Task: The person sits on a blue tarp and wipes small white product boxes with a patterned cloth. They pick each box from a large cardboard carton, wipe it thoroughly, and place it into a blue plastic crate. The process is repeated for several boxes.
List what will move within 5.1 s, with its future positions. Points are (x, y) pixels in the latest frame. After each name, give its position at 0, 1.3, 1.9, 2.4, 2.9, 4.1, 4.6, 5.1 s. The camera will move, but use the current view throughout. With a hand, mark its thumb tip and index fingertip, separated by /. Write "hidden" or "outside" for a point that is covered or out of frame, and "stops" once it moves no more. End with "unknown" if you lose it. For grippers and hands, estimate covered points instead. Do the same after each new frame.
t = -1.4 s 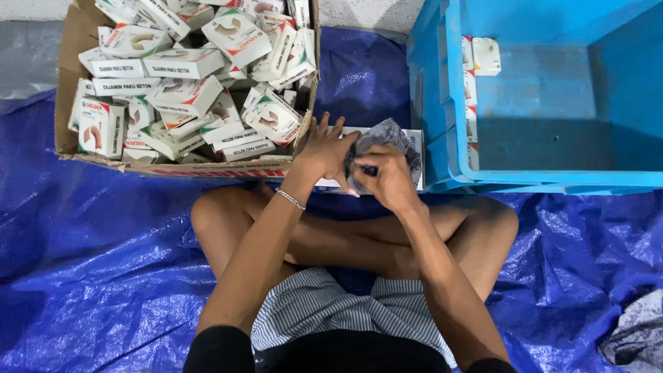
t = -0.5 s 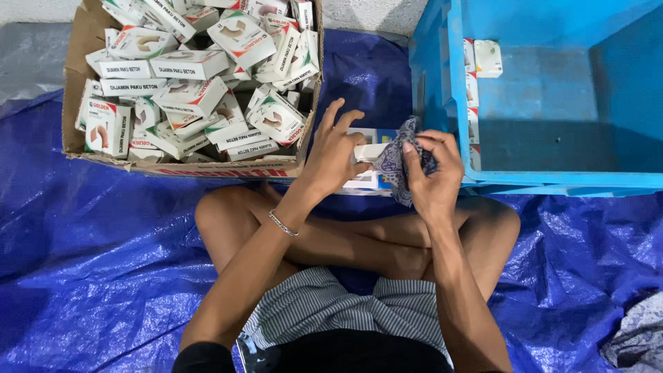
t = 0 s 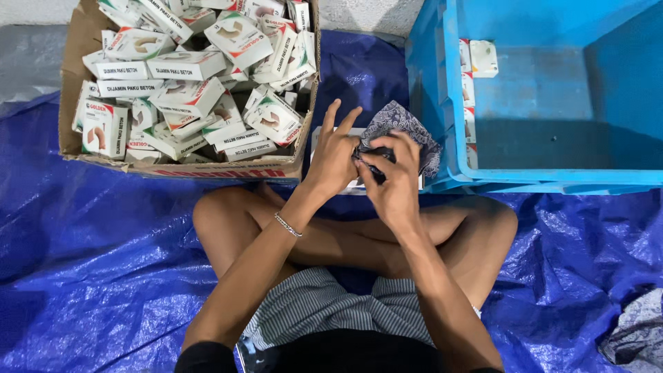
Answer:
patterned dark blue cloth: (404, 131) (394, 185) (407, 187) (395, 165) stops
small white box with orange corner: (360, 153) (363, 157) (360, 157) (359, 149) (420, 95) (513, 81) (506, 90) (495, 90)
left hand: (354, 158)/(357, 147) (370, 157)/(350, 140) (359, 186)/(346, 130) (351, 177)/(346, 126) (405, 133)/(410, 61) (496, 108)/(505, 59) (492, 100)/(492, 74) (486, 107)/(485, 74)
right hand: (359, 162)/(362, 156) (387, 150)/(387, 141) (364, 167)/(372, 123) (368, 179)/(364, 117) (433, 138)/(437, 52) (520, 83)/(528, 52) (514, 105)/(519, 59) (496, 106)/(505, 69)

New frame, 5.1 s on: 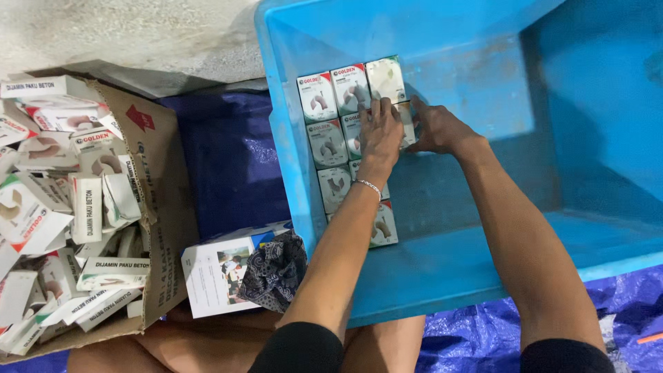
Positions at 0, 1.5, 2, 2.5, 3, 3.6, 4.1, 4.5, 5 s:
small white box with orange corner: (403, 125) (400, 130) (395, 135) (391, 140) (387, 144) stops
small white box with green and red corners: (114, 275) (114, 275) (114, 275) (114, 275) (114, 275) (114, 266) (110, 263) (131, 256) (228, 272)
left hand: (397, 148)/(388, 110) (390, 149)/(388, 109) (389, 152)/(390, 116) (365, 171)/(360, 158) (209, 262)/(201, 238) (92, 305)/(76, 282) (89, 313)/(63, 284) (127, 318)/(66, 282) (225, 305)/(207, 253)
right hand: (404, 152)/(412, 98) (402, 166)/(408, 107) (390, 175)/(394, 123) (353, 203)/(368, 176) (192, 300)/(206, 278) (129, 292)/(119, 261) (120, 283)/(129, 259) (162, 274)/(152, 260) (212, 309)/(222, 275)

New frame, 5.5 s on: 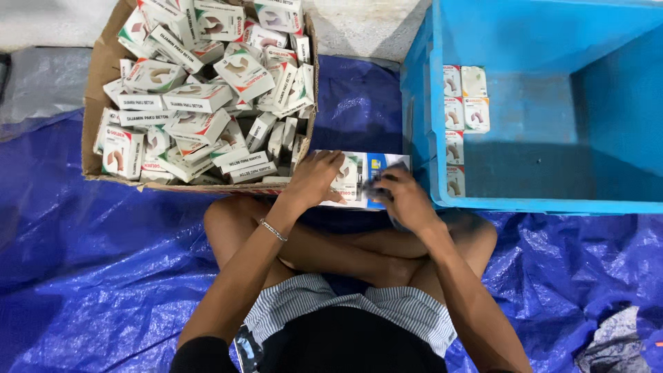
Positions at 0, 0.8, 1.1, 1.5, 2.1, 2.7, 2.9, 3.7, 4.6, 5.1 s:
patterned dark blue cloth: (392, 186) (374, 165) (375, 169) (388, 159) (385, 167) (380, 163) (377, 170) (374, 167) (378, 163) (384, 169)
left hand: (339, 199)/(343, 157) (356, 203)/(349, 155) (351, 203)/(348, 154) (356, 205)/(350, 155) (358, 202)/(347, 153) (340, 208)/(342, 159) stops
right hand: (376, 198)/(373, 185) (369, 166)/(362, 156) (353, 194)/(352, 193) (361, 167)/(361, 158) (363, 171)/(362, 162) (363, 171)/(361, 162) (351, 200)/(350, 196) (349, 200)/(343, 192) (346, 183)/(343, 182) (357, 178)/(356, 160)

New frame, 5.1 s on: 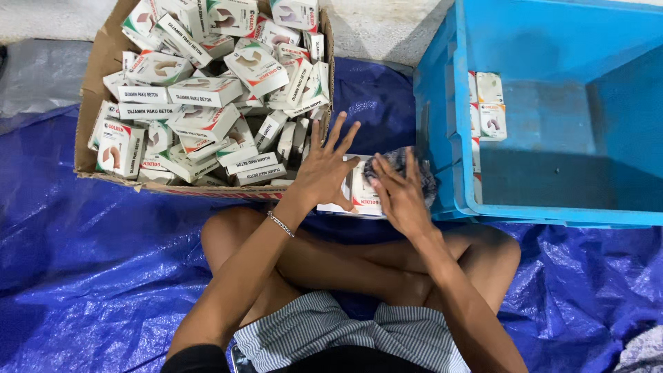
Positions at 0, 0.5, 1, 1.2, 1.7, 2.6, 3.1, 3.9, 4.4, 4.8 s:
patterned dark blue cloth: (402, 173) (404, 170) (404, 188) (401, 172) (401, 186) (402, 173) (400, 187) (401, 178) (396, 200) (401, 179)
right hand: (373, 182)/(372, 163) (376, 179)/(374, 160) (376, 202)/(372, 190) (374, 174)/(375, 157) (375, 199)/(378, 180) (368, 175)/(372, 157) (374, 197)/(375, 180) (380, 181)/(382, 165) (365, 209)/(364, 193) (367, 179)/(368, 163)

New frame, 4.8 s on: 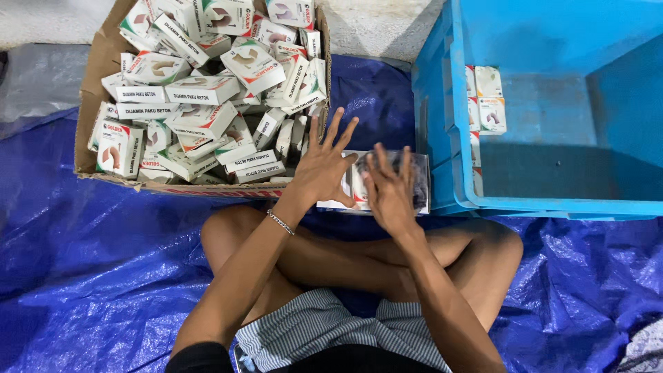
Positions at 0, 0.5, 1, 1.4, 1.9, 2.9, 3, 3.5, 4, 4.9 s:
patterned dark blue cloth: (400, 174) (398, 175) (394, 192) (401, 169) (407, 190) (403, 206) (402, 203) (390, 196) stops
small white box with green and red corners: (363, 183) (366, 182) (367, 175) (365, 182) (368, 181) (382, 172) (383, 173) (370, 172) (367, 177) (373, 187)
left hand: (353, 206)/(355, 157) (353, 206)/(354, 157) (352, 206)/(353, 157) (354, 207)/(353, 157) (355, 206)/(352, 156) (386, 207)/(379, 135) (387, 208)/(379, 138) (371, 209)/(373, 154) (375, 210)/(373, 155) (376, 214)/(375, 152)
right hand: (366, 175)/(367, 159) (377, 182)/(380, 164) (361, 206)/(357, 196) (375, 166)/(378, 150) (385, 189)/(385, 186) (416, 183)/(417, 216) (422, 181)/(425, 215) (382, 200)/(379, 199) (376, 201)/(376, 200) (376, 180)/(381, 175)

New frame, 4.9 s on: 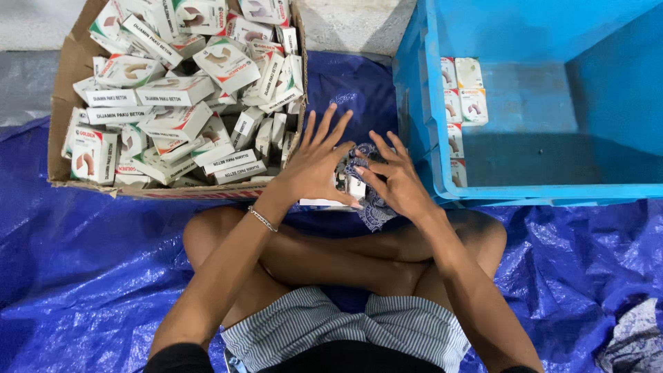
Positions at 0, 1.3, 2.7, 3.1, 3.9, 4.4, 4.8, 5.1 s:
patterned dark blue cloth: (372, 190) (374, 192) (365, 180) (369, 183) (363, 189) (358, 194) (362, 196) (380, 181)
small white box with green and red corners: (353, 182) (351, 180) (349, 183) (349, 183) (354, 157) (346, 157) (345, 161) (350, 167)
left hand: (357, 209)/(354, 147) (345, 207)/(354, 150) (345, 207)/(348, 152) (344, 207)/(352, 152) (360, 181)/(352, 153) (351, 184)/(344, 134) (348, 192)/(348, 134) (347, 198)/(358, 147)
right hand: (355, 175)/(361, 170) (363, 173)/(359, 168) (352, 172)/(347, 169) (355, 185)/(352, 184) (377, 158)/(389, 190) (367, 174)/(379, 195) (375, 172)/(388, 195) (391, 149)/(393, 176)

